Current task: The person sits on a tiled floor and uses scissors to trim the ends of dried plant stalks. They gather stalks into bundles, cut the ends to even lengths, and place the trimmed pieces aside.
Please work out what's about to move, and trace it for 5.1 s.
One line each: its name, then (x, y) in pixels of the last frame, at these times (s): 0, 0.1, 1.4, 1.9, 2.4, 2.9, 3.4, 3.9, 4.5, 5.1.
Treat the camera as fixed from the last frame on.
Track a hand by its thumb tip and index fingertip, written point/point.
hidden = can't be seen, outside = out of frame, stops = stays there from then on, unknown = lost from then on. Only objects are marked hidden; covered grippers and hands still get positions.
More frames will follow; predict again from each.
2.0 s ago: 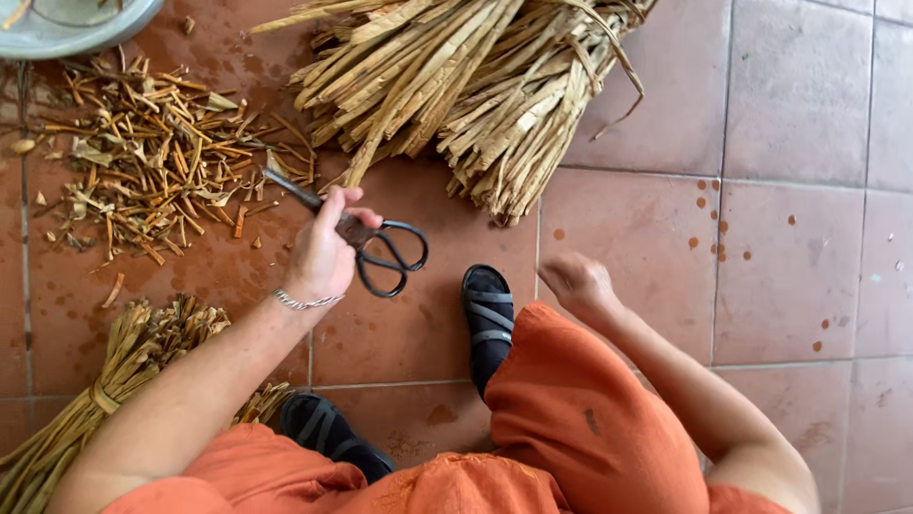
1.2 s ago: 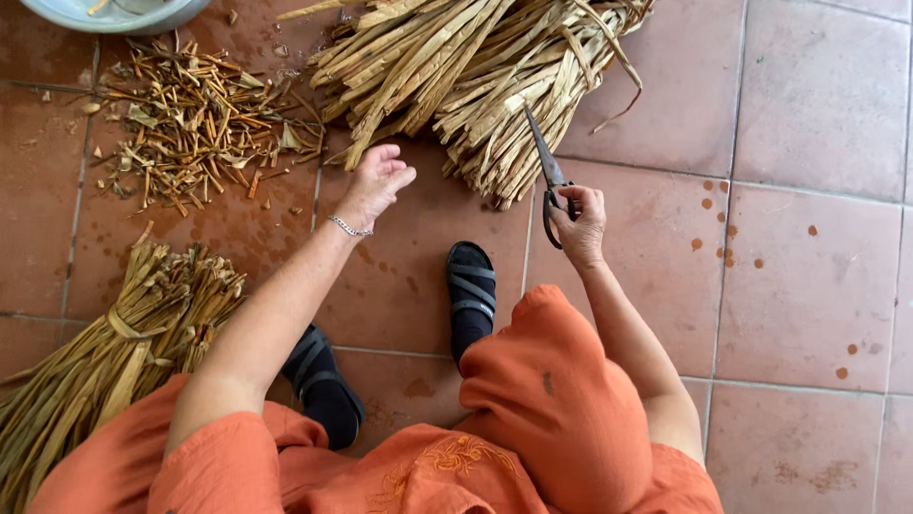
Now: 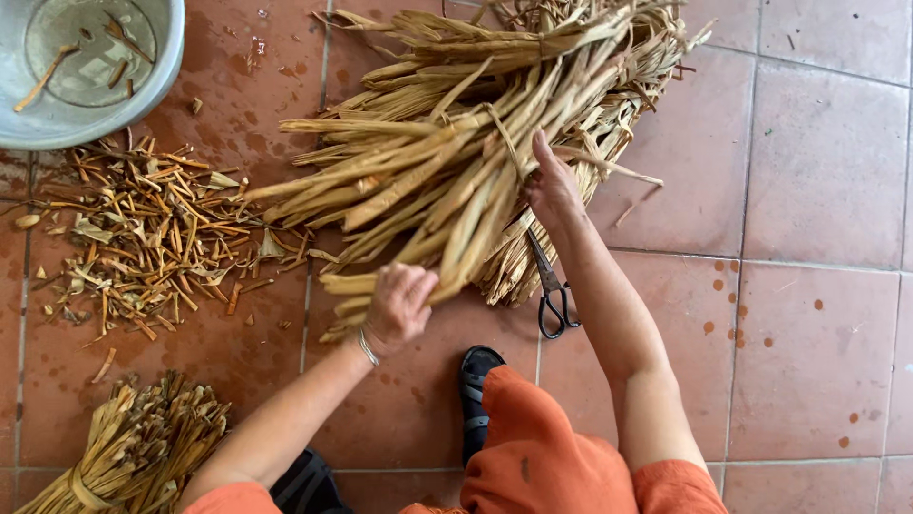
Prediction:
large tied bundle of dried stalks: (492, 164) (490, 167) outside stops
small bunch of dried stalks: (514, 46) (514, 46) hidden (558, 277) (540, 265) (565, 229) (515, 311) (501, 332) (525, 306) (501, 315)
left hand: (426, 293)/(434, 272) (442, 321)/(447, 291) unknown
right hand: (540, 140)/(532, 147) (530, 142)/(527, 144) (593, 314)/(586, 295) (562, 367)/(543, 327) (544, 315)/(535, 294) (526, 317)/(525, 302) (517, 356)/(500, 339) (493, 357)/(483, 345) (521, 336)/(524, 318) (501, 363)/(500, 322)

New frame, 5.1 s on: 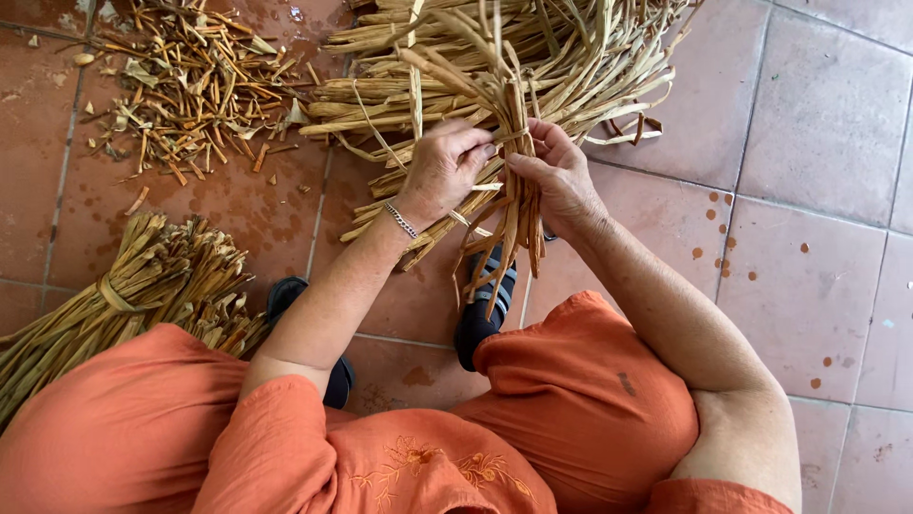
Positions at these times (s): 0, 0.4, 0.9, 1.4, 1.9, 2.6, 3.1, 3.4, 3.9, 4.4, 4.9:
small bunch of dried stalks: (516, 140) (515, 146) (608, 115) (599, 116) (583, 136) (614, 130) (608, 128) (623, 115) (676, 114) (675, 119) (642, 134)
few long dried stalks: hidden hidden (460, 183) (460, 183) (443, 194) (386, 204) (405, 205) (415, 207) (423, 201) (441, 189) (426, 150)
left hand: (489, 148)/(491, 136) (496, 154)/(491, 155) (213, 35)/(198, 24) (478, 171)/(494, 165) (453, 165)/(455, 167) (364, 168)/(359, 168) (437, 220)/(442, 232) (441, 223)/(435, 220) (447, 207)/(447, 219) (474, 188)/(478, 199) (432, 144)/(440, 145)
right hand: (514, 156)/(516, 128) (503, 164)/(506, 146) (593, 115)/(593, 96) (594, 97)/(589, 78) (569, 125)/(566, 118) (604, 114)/(603, 103) (599, 108)/(597, 97) (620, 86)/(621, 81) (673, 74)/(674, 73) (671, 79)/(675, 80) (613, 109)/(618, 105)

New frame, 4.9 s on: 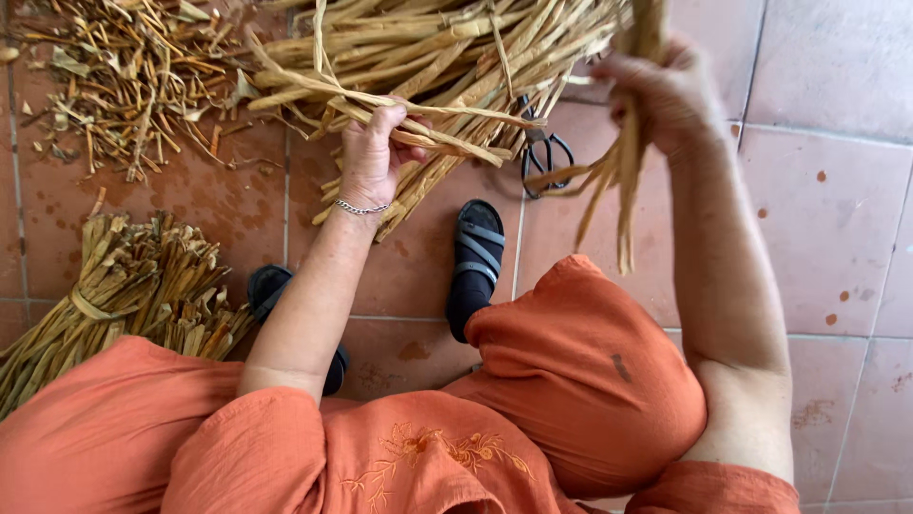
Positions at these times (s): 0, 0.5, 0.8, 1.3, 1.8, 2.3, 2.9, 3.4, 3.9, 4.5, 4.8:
small bunch of dried stalks: (639, 86) (549, 122) (524, 118) (517, 124) (523, 109) (560, 86) (555, 78) (485, 89) (366, 118) (410, 134) (401, 112)
few long dried stalks: (392, 117) (390, 119) (400, 118) (404, 106) (390, 88) hidden hidden hidden hidden hidden hidden
left hand: (398, 110)/(408, 110) (390, 102)/(396, 108) (412, 111)/(415, 108) (394, 96)/(407, 103) (383, 57)/(400, 65) (505, 151)/(502, 139) (460, 108)/(464, 105) (491, 109)/(489, 106) (370, 90)/(374, 90) (442, 140)/(434, 147) (426, 109)/(423, 115)
right hand: (606, 58)/(612, 51) (516, 143)/(526, 124) (494, 149)/(499, 119) (488, 163)/(488, 129) (498, 114)/(495, 107) (579, 11)/(574, 15) (582, 21)/(561, 10) (503, 60)/(492, 54) (571, 50)/(567, 36) (555, 55)/(552, 32) (555, 66)/(555, 51)

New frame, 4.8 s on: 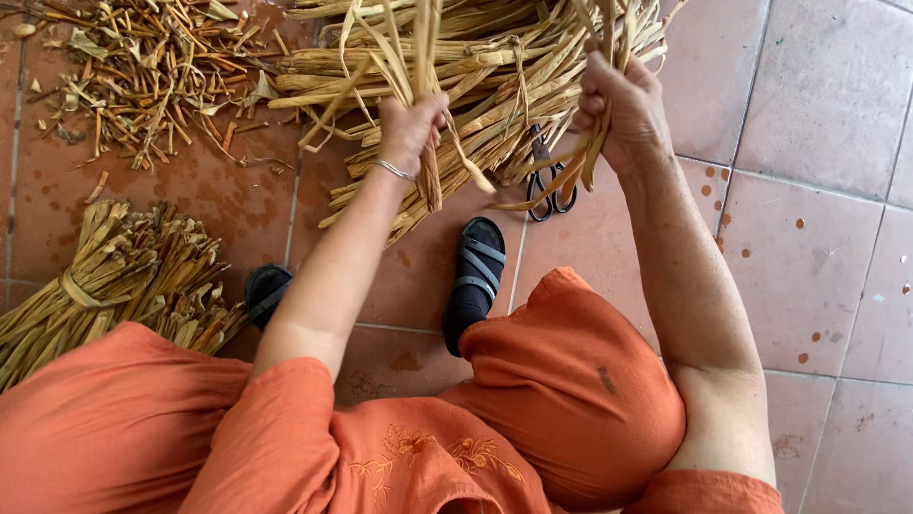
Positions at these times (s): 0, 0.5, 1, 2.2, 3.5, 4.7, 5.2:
small bunch of dried stalks: (424, 100) (461, 99) (486, 108) (377, 129) (402, 79) (424, 108) (443, 111)
left hand: (446, 100)/(443, 106) (483, 75)/(485, 78) (500, 95)/(506, 98) (401, 148)/(399, 147) (442, 85)/(437, 83) (454, 131)/(444, 129) (466, 118)/(472, 127)
right hand: (583, 69)/(583, 54) (505, 109)/(511, 111) (534, 75)/(523, 83) (654, 33)/(639, 39) (635, 48)/(635, 56) (709, 3)/(705, 22) (648, 28)/(589, 32)

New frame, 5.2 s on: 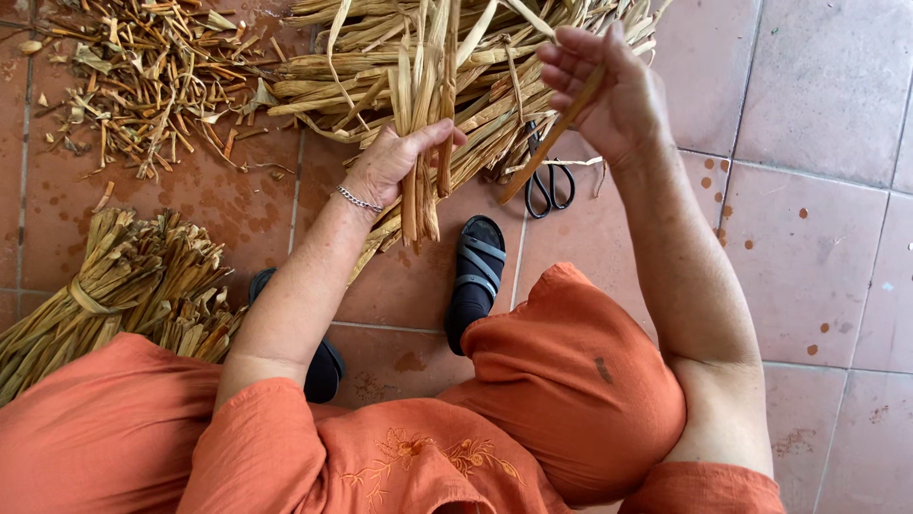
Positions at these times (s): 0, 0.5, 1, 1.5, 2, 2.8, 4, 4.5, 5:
small bunch of dried stalks: (425, 121) (461, 133) (458, 138) (455, 134) (453, 139) (550, 212) (661, 160) (677, 164) (677, 164)
single dried stalk with curled tip: (588, 161) (588, 161) (588, 161) (588, 161) (588, 161) (588, 161) (588, 161) (736, 74) (755, 81)
left hand: (448, 126)/(455, 135) (487, 149)/(495, 140) (486, 155)/(491, 149) (460, 122)/(481, 121) (474, 151)/(479, 142) (497, 303)/(496, 281) (600, 198)/(583, 193) (553, 162)/(554, 156) (532, 160)/(541, 150)
right hand: (620, 25)/(563, 34) (576, 21)/(521, 34) (500, 92)/(497, 98) (467, 156)/(468, 154) (461, 187)/(466, 190) (611, 142)/(551, 110) (626, 210)/(599, 206) (600, 214)/(608, 201) (581, 201)/(592, 190)

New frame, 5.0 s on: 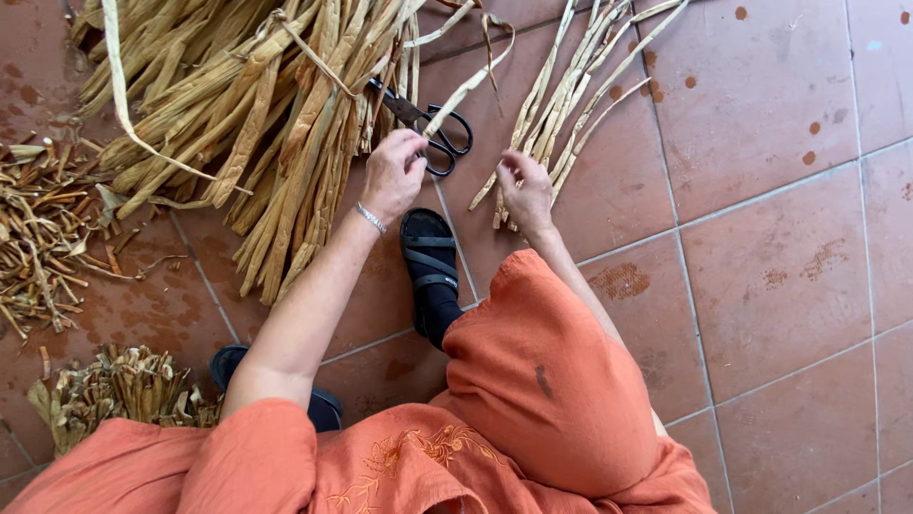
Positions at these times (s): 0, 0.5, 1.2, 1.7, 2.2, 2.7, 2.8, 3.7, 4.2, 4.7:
large tied bundle of dried stalks: (325, 89) (325, 89) (325, 89) (325, 89) (325, 89) (330, 100) (334, 94) (380, 131) (375, 187) (350, 193)
single dried stalk with curled tip: (468, 86) (457, 206) (553, 83) (549, 51) hidden hidden hidden hidden hidden hidden
left hand: (420, 158)/(425, 144) (340, 248)/(354, 226) (459, 194)/(460, 193) (479, 213)/(477, 185) (324, 141)/(304, 130) (321, 225)/(313, 228) (316, 248)/(310, 250) (355, 82)/(356, 82) (375, 198)/(369, 192) (345, 183)/(344, 182)
right hand: (499, 169)/(506, 154) (519, 107)/(514, 101) outside (496, 169)/(498, 157) (411, 127)/(409, 125) (364, 112)/(395, 109) (362, 108)/(400, 107) (413, 155)/(424, 162) (389, 159)/(378, 136) (364, 196)/(351, 166)

